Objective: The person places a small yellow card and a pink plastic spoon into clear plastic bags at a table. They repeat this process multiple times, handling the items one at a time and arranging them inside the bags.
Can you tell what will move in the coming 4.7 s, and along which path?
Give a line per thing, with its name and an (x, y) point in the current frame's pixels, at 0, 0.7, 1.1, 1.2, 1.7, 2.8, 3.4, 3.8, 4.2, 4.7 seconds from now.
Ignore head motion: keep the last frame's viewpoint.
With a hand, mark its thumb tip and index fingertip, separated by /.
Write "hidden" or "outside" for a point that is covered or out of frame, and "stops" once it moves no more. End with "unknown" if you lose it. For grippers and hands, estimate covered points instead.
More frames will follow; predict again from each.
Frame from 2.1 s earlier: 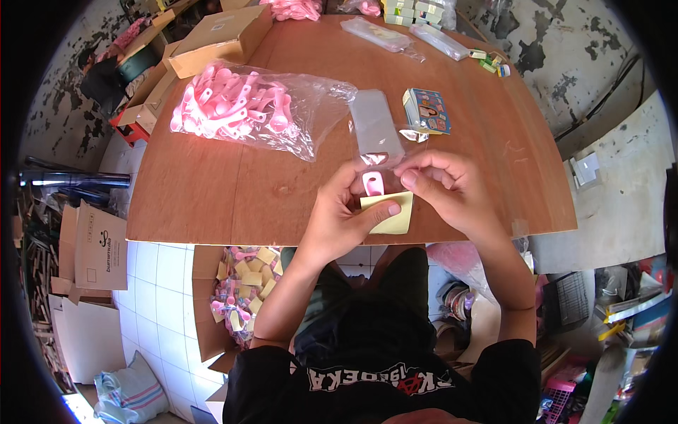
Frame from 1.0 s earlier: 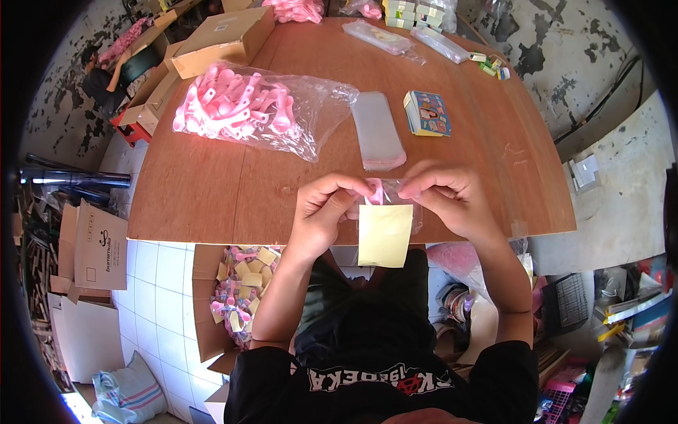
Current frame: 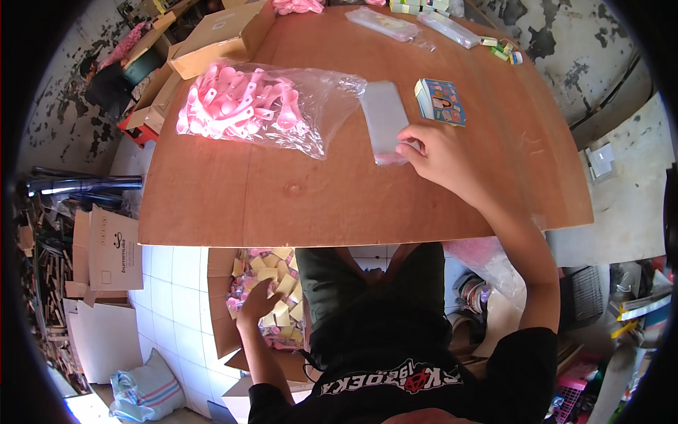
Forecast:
small clear plastic bag: (385, 122) (384, 120) (387, 116) (384, 152) (356, 188) (373, 203) (379, 201) (386, 209) (384, 216) (379, 214)
yellow card with printed front: hidden hidden hidden (440, 103) (439, 102) (416, 145) (405, 167) (409, 175) (409, 175) (420, 162)
left hand: (283, 294)/(273, 277) (363, 194)/(380, 176) (360, 181)/(382, 157) (365, 175)/(383, 140) (361, 182)/(356, 162) (391, 188)/(380, 145) (397, 196)/(393, 158) (399, 199)/(397, 162) (398, 199)/(392, 158) (387, 194)/(368, 139)
right hand: (405, 147)/(407, 140) (403, 138)/(406, 136) (420, 138)/(426, 139) (413, 162)/(420, 162) (456, 119)/(453, 106) (461, 131)/(458, 123) (444, 149)/(443, 145) (444, 155)/(443, 151) (443, 152)/(442, 148) (460, 140)/(458, 139)

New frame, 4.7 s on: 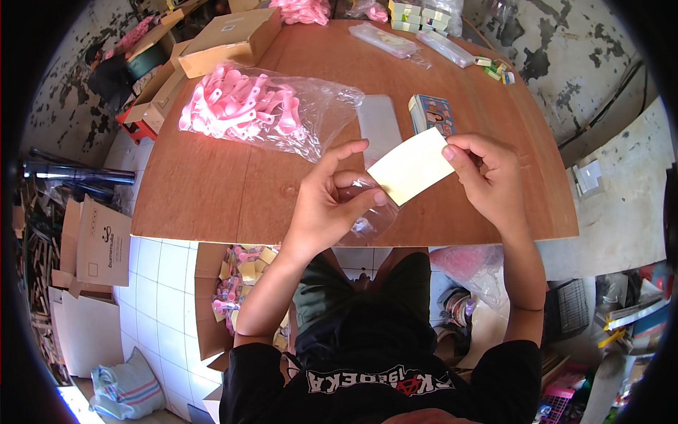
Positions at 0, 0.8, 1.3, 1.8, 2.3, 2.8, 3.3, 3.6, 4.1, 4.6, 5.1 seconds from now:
small clear plastic bag: (371, 214) (373, 226) (383, 221) (381, 217) (391, 213) (375, 213) (347, 213) (338, 229) (334, 224) (342, 210) (384, 223)
yellow card with printed front: (411, 166) (425, 175) (417, 163) (410, 172) (394, 210) (375, 222) (344, 222) (334, 248) (331, 244) (339, 228) (382, 237)
pink plastic spoon: hidden hidden hidden hidden hidden hidden hidden hidden (302, 119) (416, 135) (425, 160)
left hand: (379, 196)/(364, 146) (383, 204)/(377, 151) (378, 195)/(376, 150) (372, 192)/(355, 137) (387, 205)/(384, 159) (371, 206)/(378, 189) (363, 212)/(341, 170) (347, 232)/(334, 200) (340, 230)/(328, 198) (351, 211)/(337, 178) (392, 226)/(382, 189)
right hand: (448, 149)/(446, 148) (460, 158)/(460, 156) (454, 153)/(450, 151) (447, 162)/(443, 158) (417, 194)/(414, 186) (398, 213)/(394, 198) (369, 204)/(361, 195) (328, 124)/(323, 112) (300, 119)/(301, 110) (419, 162)/(409, 139) (436, 155)/(437, 132)

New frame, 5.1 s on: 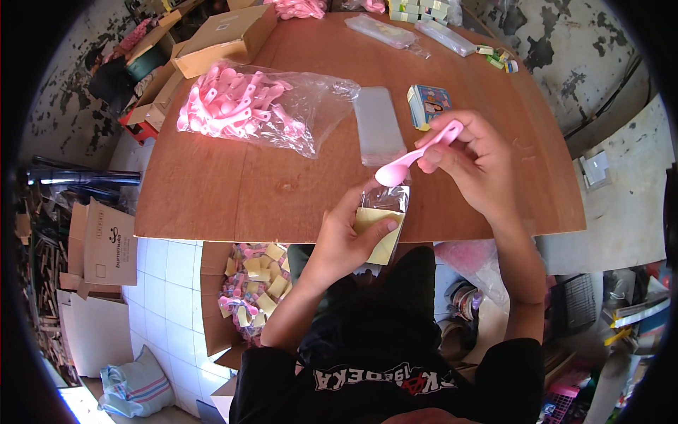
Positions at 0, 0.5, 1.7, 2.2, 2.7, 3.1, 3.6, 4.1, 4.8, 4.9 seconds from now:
small clear plastic bag: (381, 219) (377, 222) (371, 215) (385, 227) (386, 235) (372, 228) (384, 210) (389, 152) (389, 187) (385, 190)
yellow card with printed front: (378, 234) (376, 236) (370, 235) (371, 249) (372, 262) (360, 257) (373, 239) (394, 172) (387, 208) (383, 211)
pink plastic spoon: (420, 154) (401, 159) (372, 206) (385, 232) (388, 245) (370, 238) (383, 220) (400, 157) (390, 180) (385, 180)
left hand: (390, 222)/(379, 183) (384, 221)/(374, 180) (365, 199)/(374, 181) (372, 225)/(379, 200) (372, 232)/(383, 206) (354, 221)/(363, 192) (362, 203)/(368, 186) (382, 203)/(345, 142) (372, 187)/(369, 161) (365, 175)/(368, 162)
right hand: (431, 147)/(432, 123) (408, 149)/(407, 128) (384, 197)/(386, 186) (403, 199)/(401, 190) (458, 162)/(452, 169) (519, 135)/(517, 130) (491, 149)/(485, 132) (419, 140)/(415, 127) (403, 171)/(397, 168) (400, 172)/(395, 167)

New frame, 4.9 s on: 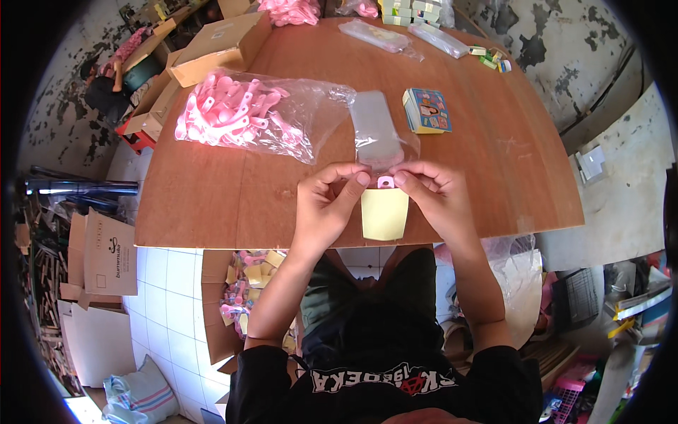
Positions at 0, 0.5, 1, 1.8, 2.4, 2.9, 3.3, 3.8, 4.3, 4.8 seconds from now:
small clear plastic bag: (386, 193) (388, 221) (386, 224) (263, 294) hidden hidden hidden hidden hidden hidden
yellow card with printed front: (385, 214) (388, 228) (385, 230) (264, 296) hidden hidden hidden hidden hidden hidden
small clear plastic bag: hidden hidden hidden (377, 128) (373, 129) (382, 119) (381, 186) (357, 186) (366, 200) (369, 208)
yellow card with printed front: hidden hidden hidden hidden hidden hidden (432, 107) (433, 111) (390, 149) (368, 218)
left hand: (365, 179)/(368, 166) (359, 190)/(366, 180) (362, 194)/(364, 188) (260, 300)/(252, 283) (350, 206)/(354, 195) (355, 177)/(372, 159) (374, 191)/(379, 166) (351, 175)/(344, 153) (367, 187)/(364, 159) (377, 200)/(377, 170)
right hand: (400, 175)/(394, 170) (412, 189)/(404, 183) (410, 204)/(405, 193) (401, 155)/(400, 147) (384, 149)/(388, 150) (411, 126)/(416, 128) (429, 145)/(426, 135) (449, 122)/(446, 113) (431, 140)/(427, 133) (393, 197)/(387, 188)

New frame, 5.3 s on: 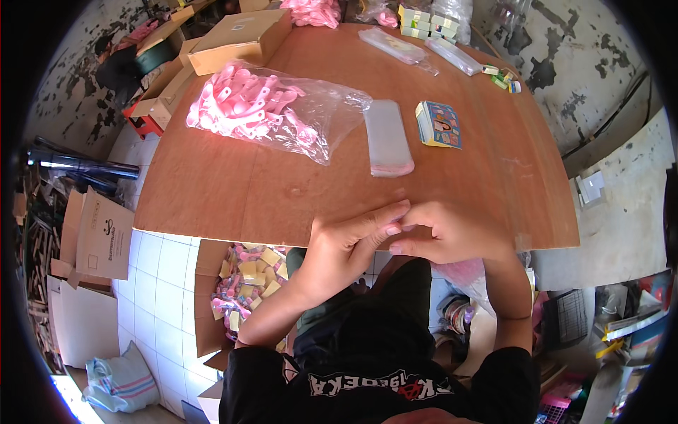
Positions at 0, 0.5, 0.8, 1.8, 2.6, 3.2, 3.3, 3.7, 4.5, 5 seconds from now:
small clear plastic bag: (394, 233) (350, 245) (361, 261) (380, 240) (395, 231) (394, 232) (394, 233) (401, 238) (383, 226) (394, 212)
yellow card with printed front: (360, 249) (345, 273) (354, 287) (375, 265) (390, 257) hidden hidden hidden (374, 258) (395, 242)
pink plastic spoon: (300, 128) (300, 128) (321, 131) (414, 166) (402, 207) (395, 240) (392, 242) (398, 244) (377, 233) (395, 218)
left hand: (394, 230)/(401, 207) (361, 261)/(353, 225) (370, 278)/(368, 241) (386, 253)/(382, 217) (399, 236)/(396, 209) (393, 243)/(391, 205) (393, 244)/(393, 205) (393, 250)/(400, 208) (374, 239)/(370, 198) (396, 229)/(380, 177)
right hand: (397, 253)/(391, 236) (359, 145)/(351, 140) (333, 127)/(321, 126) (413, 182)/(406, 166) (408, 202)/(403, 179) (408, 211)/(413, 200) (413, 209)/(413, 200) (422, 209)/(420, 203) (511, 152)/(505, 144) (433, 208)/(425, 184)

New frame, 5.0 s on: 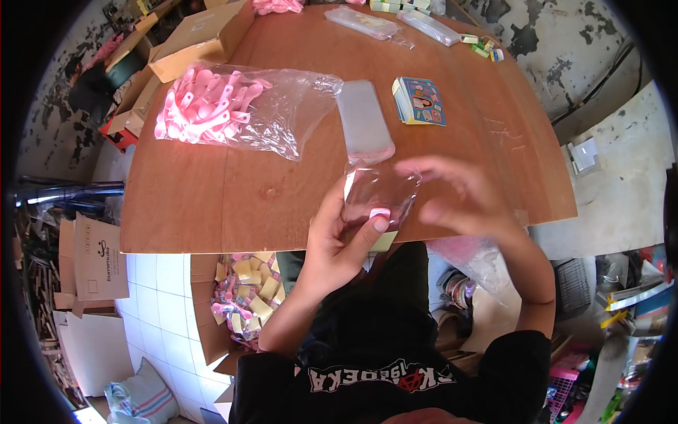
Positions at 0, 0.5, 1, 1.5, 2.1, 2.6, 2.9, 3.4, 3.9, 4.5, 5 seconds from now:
small clear plastic bag: (378, 207) (368, 174) (364, 193) (367, 230) (367, 233) (359, 234) (342, 254) hidden hidden hidden hidden
yellow card with printed front: (381, 241) (373, 197) (365, 228) (367, 242) (369, 245) (360, 246) (347, 265) hidden hidden hidden hidden
pink plastic spoon: (379, 215) (364, 177) (352, 194) (352, 204) (354, 206) (341, 210) (322, 234) hidden hidden hidden hidden
small clear plastic bag: hidden hidden hidden hidden hidden hidden hidden (362, 121) (366, 121) (372, 185) (327, 179)
left hand: (382, 224)/(360, 168) (370, 209)/(324, 141) (354, 195)/(353, 174) (336, 201)/(344, 187) (347, 221)/(347, 198) (340, 233)/(338, 198) (342, 267)/(326, 219) (266, 306)/(254, 287) (361, 269)/(377, 249) (363, 193)/(375, 169) (337, 179)/(332, 154)
right hand: (421, 198)/(410, 171) (386, 173)/(387, 161) (382, 195)/(377, 181) (392, 200)/(384, 195) (389, 217)/(392, 204) (377, 230)/(382, 204) (360, 248)/(360, 223) (374, 155)/(375, 141) (384, 140)/(386, 139) (400, 174)/(396, 170) (435, 115)/(429, 100)

